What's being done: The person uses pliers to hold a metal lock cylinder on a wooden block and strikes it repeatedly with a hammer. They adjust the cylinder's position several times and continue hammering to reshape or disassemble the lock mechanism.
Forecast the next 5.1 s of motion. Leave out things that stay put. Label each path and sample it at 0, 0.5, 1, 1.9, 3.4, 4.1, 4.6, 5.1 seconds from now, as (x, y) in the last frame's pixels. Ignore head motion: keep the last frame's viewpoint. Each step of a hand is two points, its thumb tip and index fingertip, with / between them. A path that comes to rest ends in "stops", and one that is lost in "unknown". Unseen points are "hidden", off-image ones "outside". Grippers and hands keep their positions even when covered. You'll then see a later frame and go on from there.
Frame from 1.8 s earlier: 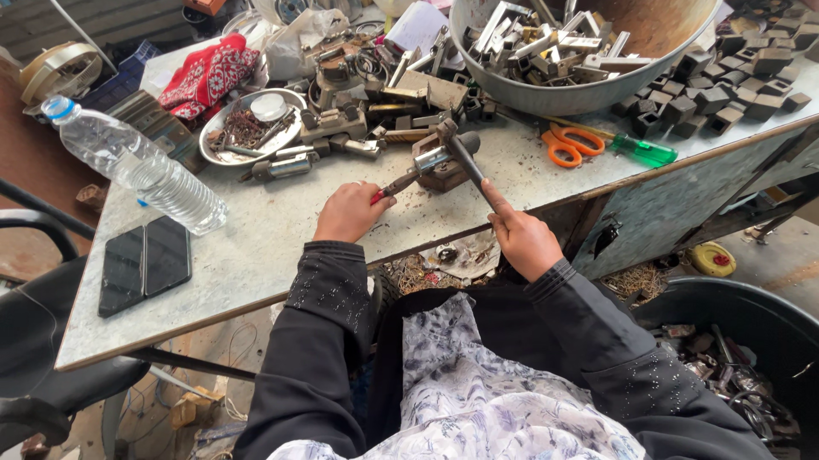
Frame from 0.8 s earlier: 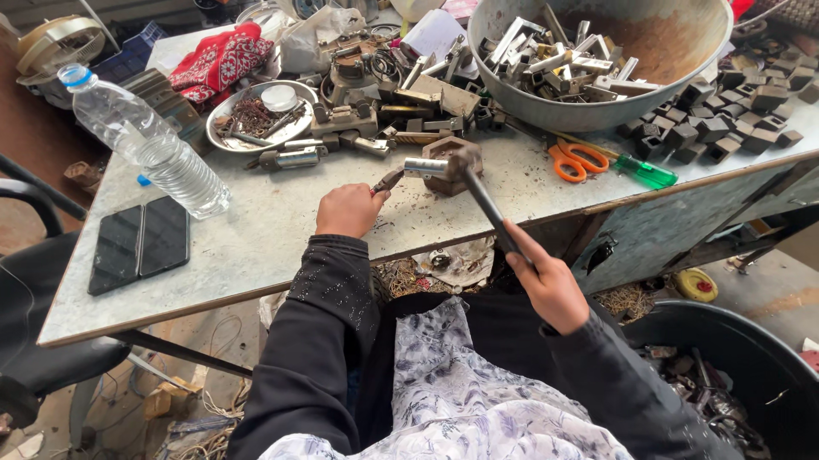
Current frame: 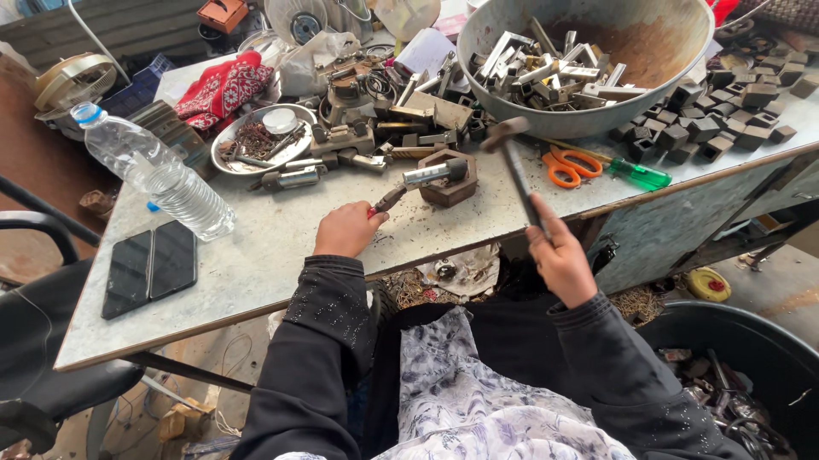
hammer: (518, 176) (492, 196) (615, 115) (481, 183) (419, 223) (420, 202) (404, 195) (398, 199)
silver metal lock cylinder with dark end: (434, 174) (430, 179) (427, 179) (425, 175) (426, 178) (423, 170) (422, 166) (419, 160)
right hand: (528, 232)/(531, 197) (506, 243)/(504, 208) (559, 223)/(597, 174) (510, 235)/(507, 209) (466, 267)/(440, 227) (469, 251)/(444, 210) (465, 247)/(440, 213) (467, 246)/(438, 213)

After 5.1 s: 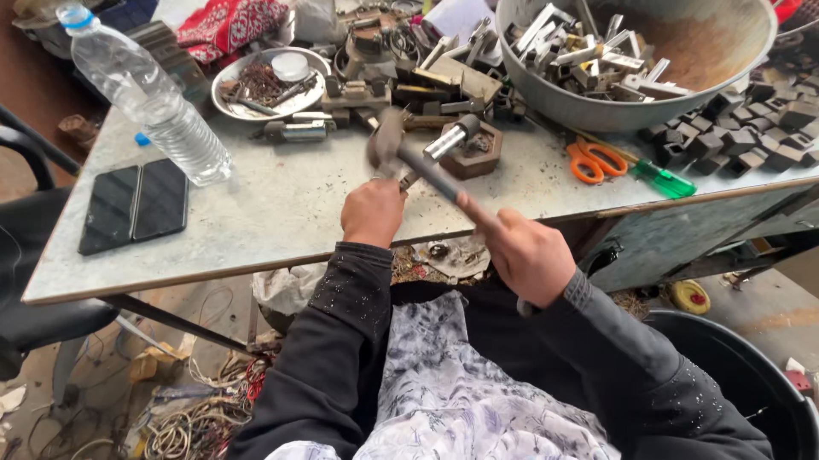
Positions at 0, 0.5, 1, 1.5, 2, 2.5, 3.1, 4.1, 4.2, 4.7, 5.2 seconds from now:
hammer: (435, 179) (531, 151) (542, 163) (567, 175) stops
red-handled pliers: (404, 184) (403, 195) (405, 205) (403, 206) (406, 206) (408, 212) (426, 219) (406, 215) (410, 219) (498, 287) (526, 317)
silver metal lock cylinder with dark end: (450, 138) (456, 100) (443, 134) (447, 131) (454, 139) (527, 217) (542, 289) (540, 276) (545, 276) (576, 290) (584, 305)
left hand: (404, 188)/(394, 193) (400, 202)/(387, 197) (410, 215)/(394, 199) (412, 217)/(397, 199) (419, 216)/(404, 198) (429, 221)/(407, 205) (526, 324)/(527, 256) (399, 234)/(385, 228) (399, 231)/(386, 229) (456, 289)/(469, 309) (500, 321)/(515, 338)
right hand: (494, 238)/(473, 200) (543, 207)/(548, 167) (556, 202)/(555, 176) (481, 158)/(481, 121) (478, 152)/(481, 131) (563, 242)/(540, 227) (579, 299)/(540, 290) (541, 301)/(521, 298) (541, 299)/(522, 296) (538, 314)/(541, 299) (533, 316)/(548, 310)

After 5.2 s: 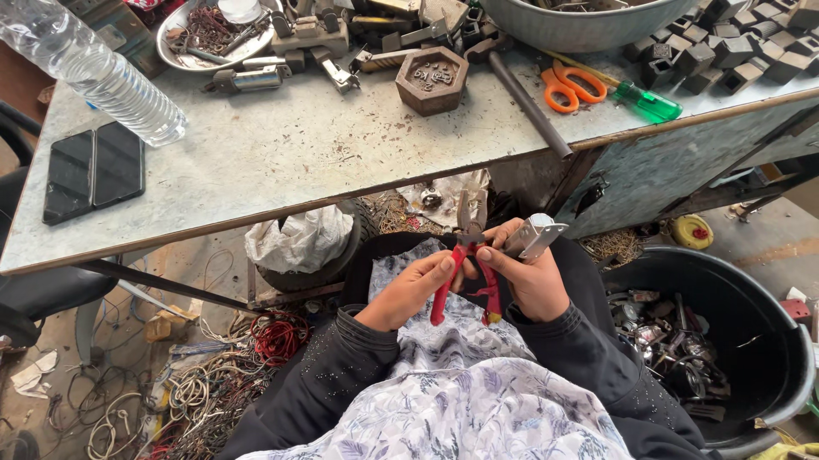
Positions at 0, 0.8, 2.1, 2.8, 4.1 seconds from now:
red-handled pliers: (468, 253) (455, 240) (433, 243) (436, 250) (441, 260)
silver metal lock cylinder with dark end: (532, 238) (523, 224) (527, 243) (535, 250) (538, 256)
left hand: (451, 260)/(472, 277) (445, 255)/(468, 266) (432, 266)/(412, 252) stops
right hand: (485, 253)/(500, 246) (492, 245)/(494, 234) (533, 252)/(526, 216) (557, 259)/(536, 221) (561, 269)/(534, 232)

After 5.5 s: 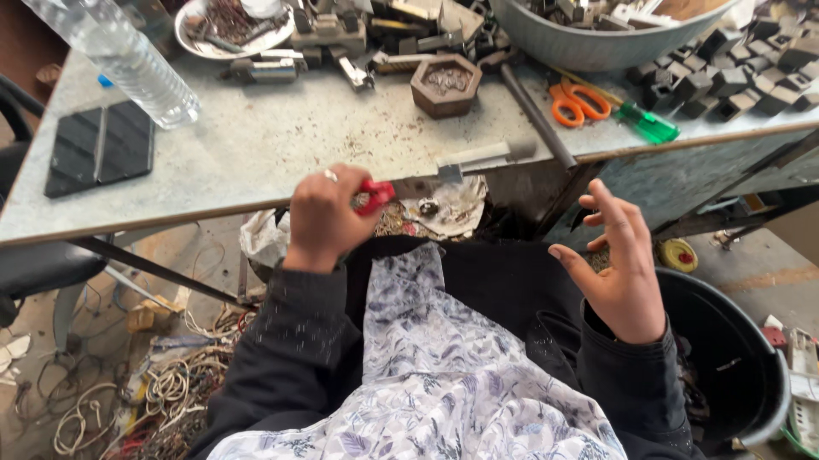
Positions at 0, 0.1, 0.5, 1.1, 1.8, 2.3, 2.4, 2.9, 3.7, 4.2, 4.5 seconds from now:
hammer: (532, 111) (532, 111) (532, 111) (518, 98) (520, 113) outside (527, 81) (693, 50) (529, 36) (512, 63) (531, 99)
red-handled pliers: (381, 193) (383, 152) (375, 113) (370, 113) (370, 111) (365, 113) (366, 111) (373, 114) (366, 112) (368, 115) (374, 116)
silver metal lock cylinder with dark end: (484, 157) (473, 111) (441, 75) (432, 71) (433, 88) (428, 86) (432, 83) (434, 85) (425, 80) (430, 81) (436, 86)
left hand: (386, 191)/(364, 185) (375, 155)/(360, 148) (367, 119)/(357, 109) (362, 121)/(354, 110) (345, 108)/(353, 95) (352, 114)/(346, 101) (352, 114)/(347, 98) (353, 118)/(354, 99) (349, 113)/(353, 95) stops
right hand: (555, 253)/(595, 182) (543, 251)/(574, 189) (523, 217)/(537, 174) (534, 129)/(541, 93) (524, 141)/(531, 99) (558, 110)/(596, 37) (499, 138)/(514, 85) (586, 116)/(605, 92) (560, 106)/(562, 96) (537, 128)/(541, 85) (535, 135)/(558, 85)

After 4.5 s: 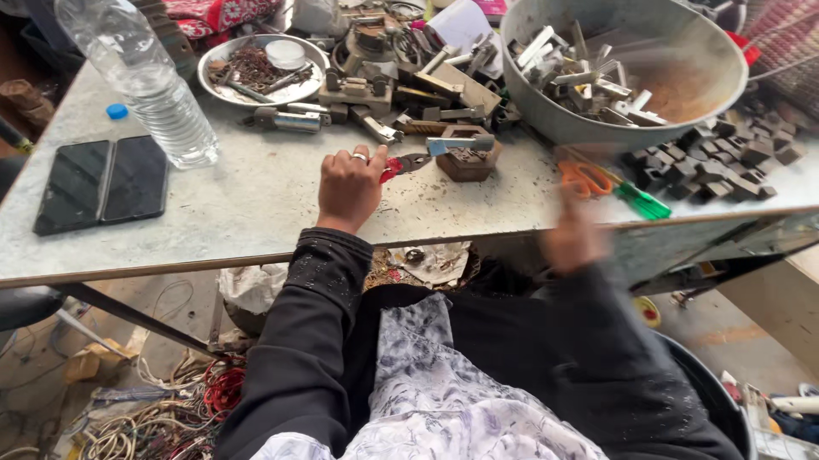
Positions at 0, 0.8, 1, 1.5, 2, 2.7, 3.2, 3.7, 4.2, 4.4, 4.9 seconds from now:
hammer: (569, 172) (617, 89) (521, 140) (619, 131) (683, 101) (537, 156) (490, 162) (490, 155) (503, 150) (530, 124) (531, 163)
red-handled pliers: (395, 166) (387, 165) (393, 166) (399, 164) (398, 163) (419, 160) (406, 163) (393, 166) (393, 172) (389, 166) (377, 179)
silver metal lock cylinder with dark end: (459, 144) (443, 126) (447, 134) (457, 137) (456, 135) (460, 152) (452, 147) (450, 153) (486, 156) stops
left hand: (367, 165)/(379, 147) (368, 177)/(370, 167) (369, 170)/(371, 167) (372, 167)/(374, 165) (371, 166)/(373, 164) (393, 152)/(387, 156) (391, 145)/(385, 152) (363, 165)/(362, 171) (366, 161)/(360, 171) (358, 161)/(359, 162) (386, 192)/(363, 178)
right hand: (561, 201)/(586, 159) (601, 189)/(631, 141) (522, 194)/(533, 146) (556, 168)/(562, 145) (584, 169)/(631, 129) (527, 209)/(541, 164) (505, 210)/(501, 165) (501, 205)/(497, 163) (510, 201)/(508, 156) (539, 199)/(549, 149) (547, 194)/(534, 172)

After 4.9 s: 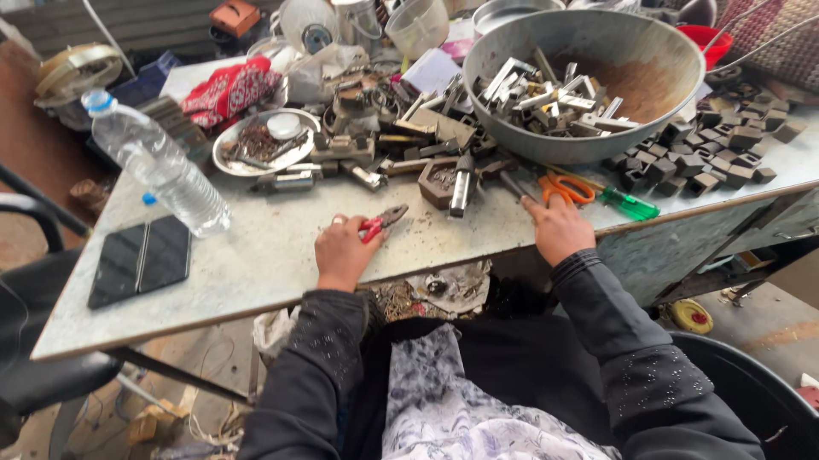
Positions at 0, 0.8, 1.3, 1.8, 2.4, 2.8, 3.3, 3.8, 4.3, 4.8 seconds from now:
hammer: (518, 189) (547, 213) stops
red-handled pliers: (376, 225) (378, 233) (378, 235) (360, 245) (422, 306) (432, 308) (424, 305) (434, 317) (446, 319) (465, 325)
silver metal lock cylinder with dark end: (461, 187) (466, 197) (478, 205) (531, 259) (522, 320) (514, 318) (498, 328) (509, 343) (515, 349) (540, 349)
left hand: (386, 236)/(364, 226) (389, 237)/(365, 232) (382, 237)/(374, 224) (364, 256)/(350, 218) (416, 318)/(409, 277) (436, 327)/(416, 280) (429, 322)/(404, 277) (428, 326)/(426, 290) (436, 329)/(443, 292) (454, 337)/(461, 291)
right hand: (539, 216)/(524, 197) (478, 207)/(462, 192) (485, 214)/(462, 199) (516, 271)/(525, 253) (510, 333)/(518, 306) (511, 322)/(522, 305) (504, 337)/(501, 313) (506, 357)/(509, 289) (516, 360)/(495, 311) (542, 365)/(527, 304)

